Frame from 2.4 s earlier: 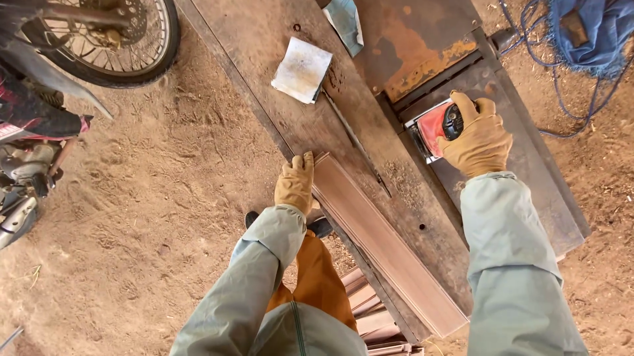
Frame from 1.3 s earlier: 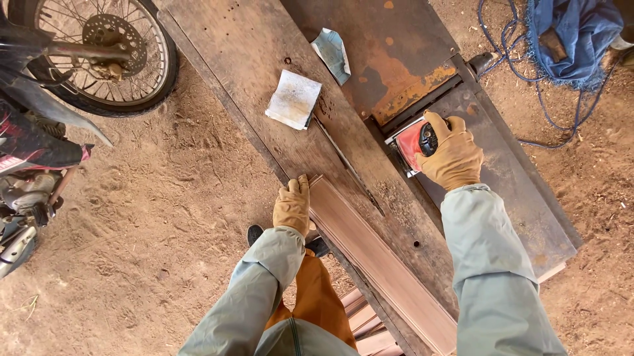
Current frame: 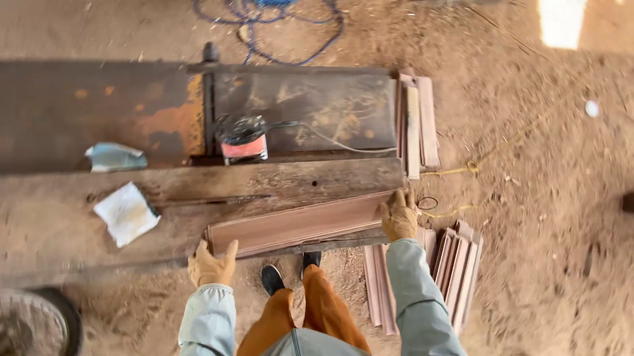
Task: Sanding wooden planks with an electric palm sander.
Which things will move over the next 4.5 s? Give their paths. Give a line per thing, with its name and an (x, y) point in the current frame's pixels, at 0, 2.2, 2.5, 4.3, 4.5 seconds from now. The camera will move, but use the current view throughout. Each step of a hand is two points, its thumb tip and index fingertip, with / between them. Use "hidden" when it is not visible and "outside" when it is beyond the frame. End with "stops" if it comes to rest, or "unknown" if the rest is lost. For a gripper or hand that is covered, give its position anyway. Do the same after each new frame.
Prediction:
smooth grooved wooden plank: (302, 223) (465, 96) (448, 140) stops
right hand: (383, 202)/(402, 187) (416, 164)/(421, 165) (415, 199)/(420, 199) (386, 304)/(390, 306) (391, 283)/(382, 283)

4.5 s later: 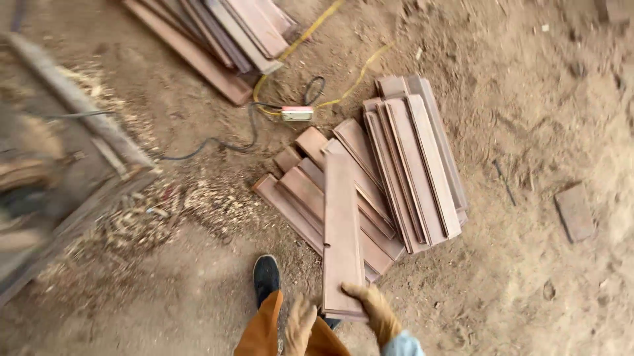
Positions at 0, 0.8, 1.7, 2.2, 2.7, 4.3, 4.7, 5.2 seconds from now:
red and black electric palm sander: hidden outside outside outside outside outside (110, 310) (22, 285)
grooved wooden plank with a dark notch: (343, 235) (183, 242) outside outside (132, 350) outside outside outside
right hand: (345, 288)/(342, 290) (186, 354)/(173, 330) (224, 268)/(241, 245) outside outside (90, 335)/(43, 257) (127, 298)/(96, 230) (50, 268)/(2, 208)

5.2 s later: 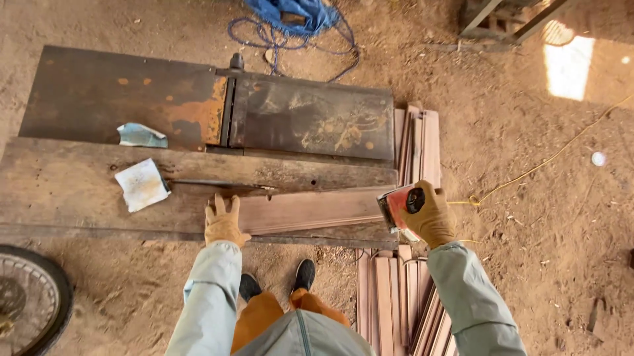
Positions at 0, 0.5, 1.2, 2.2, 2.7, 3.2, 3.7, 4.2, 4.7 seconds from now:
red and black electric palm sander: (401, 206) (393, 200) (340, 192) (298, 206) (283, 224) (393, 191) (359, 195) (350, 192) (356, 190)
left hand: (251, 239)/(236, 193) (251, 237)/(247, 187) (238, 223)/(238, 186) (237, 235)/(234, 188) (237, 235)/(236, 188) (246, 239)/(243, 194) (246, 239)/(244, 191) (239, 230)/(243, 191) (239, 220)/(243, 193)
right hand: (404, 206)/(417, 185) (394, 202)/(411, 179) (342, 194)/(357, 172) (290, 205)/(302, 188) (280, 227)/(291, 213) (397, 194)/(409, 178) (360, 196)/(375, 174) (355, 194)/(365, 173) (357, 195)/(370, 169)

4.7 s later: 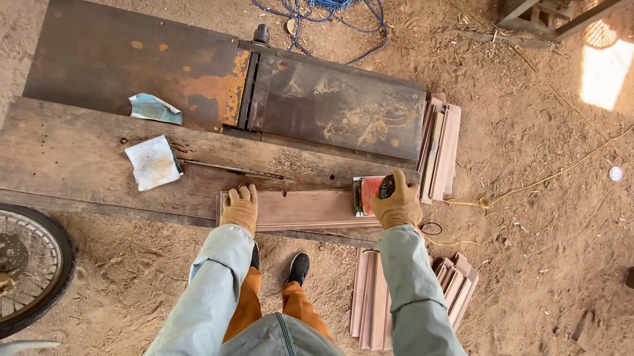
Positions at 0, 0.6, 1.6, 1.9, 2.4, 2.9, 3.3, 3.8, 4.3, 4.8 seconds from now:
red and black electric palm sander: (373, 194) (407, 192) (414, 199) (383, 197) (364, 199) (352, 197) (344, 201) stops
left hand: (245, 213)/(251, 184) (250, 233)/(251, 182) (245, 214)/(251, 181) (244, 214)/(250, 180) (244, 211)/(251, 179) stops
right hand: (373, 198)/(390, 172) (412, 193)/(426, 174) (418, 199)/(436, 181) (385, 200)/(402, 178) (366, 201)/(380, 177) (352, 198)/(367, 175) (346, 203)/(362, 176) (344, 203)/(359, 177) stops

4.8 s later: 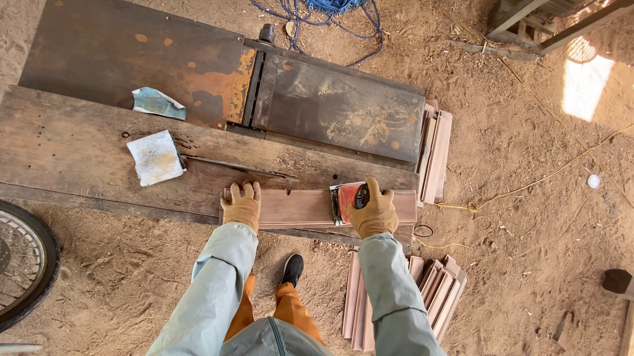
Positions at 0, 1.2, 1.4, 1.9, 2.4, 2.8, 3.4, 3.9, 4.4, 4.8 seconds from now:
red and black electric palm sander: (349, 202) (418, 203) (403, 204) (363, 203) (349, 202) (363, 201) (413, 199) (385, 205) (403, 207) (413, 198)
right hand: (351, 206)/(365, 181) (422, 203)/(440, 186) (405, 205)/(423, 188) (361, 204)/(380, 181) (348, 203)/(367, 180) (365, 201)/(381, 179) (416, 200)/(436, 181) (386, 207)/(405, 188) (407, 209)/(424, 190) (417, 200)/(434, 180)

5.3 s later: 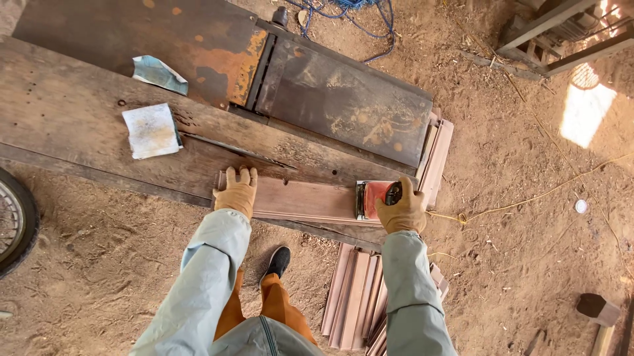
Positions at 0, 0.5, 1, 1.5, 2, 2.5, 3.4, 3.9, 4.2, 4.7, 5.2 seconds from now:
red and black electric palm sander: (376, 199) (339, 199) (348, 200) (385, 201) (408, 206) (371, 204) (405, 202) (395, 208) (371, 206) (344, 204) (348, 203)
right hand: (378, 199)/(398, 179) (338, 198)/(359, 176) (348, 199)/(370, 179) (389, 201)/(408, 184) (410, 205)/(434, 192) (373, 205)/(394, 187) (409, 203)/(431, 186) (397, 210)/(421, 190) (373, 209)/(395, 189) (344, 205)/(366, 185) (348, 203)/(371, 183)

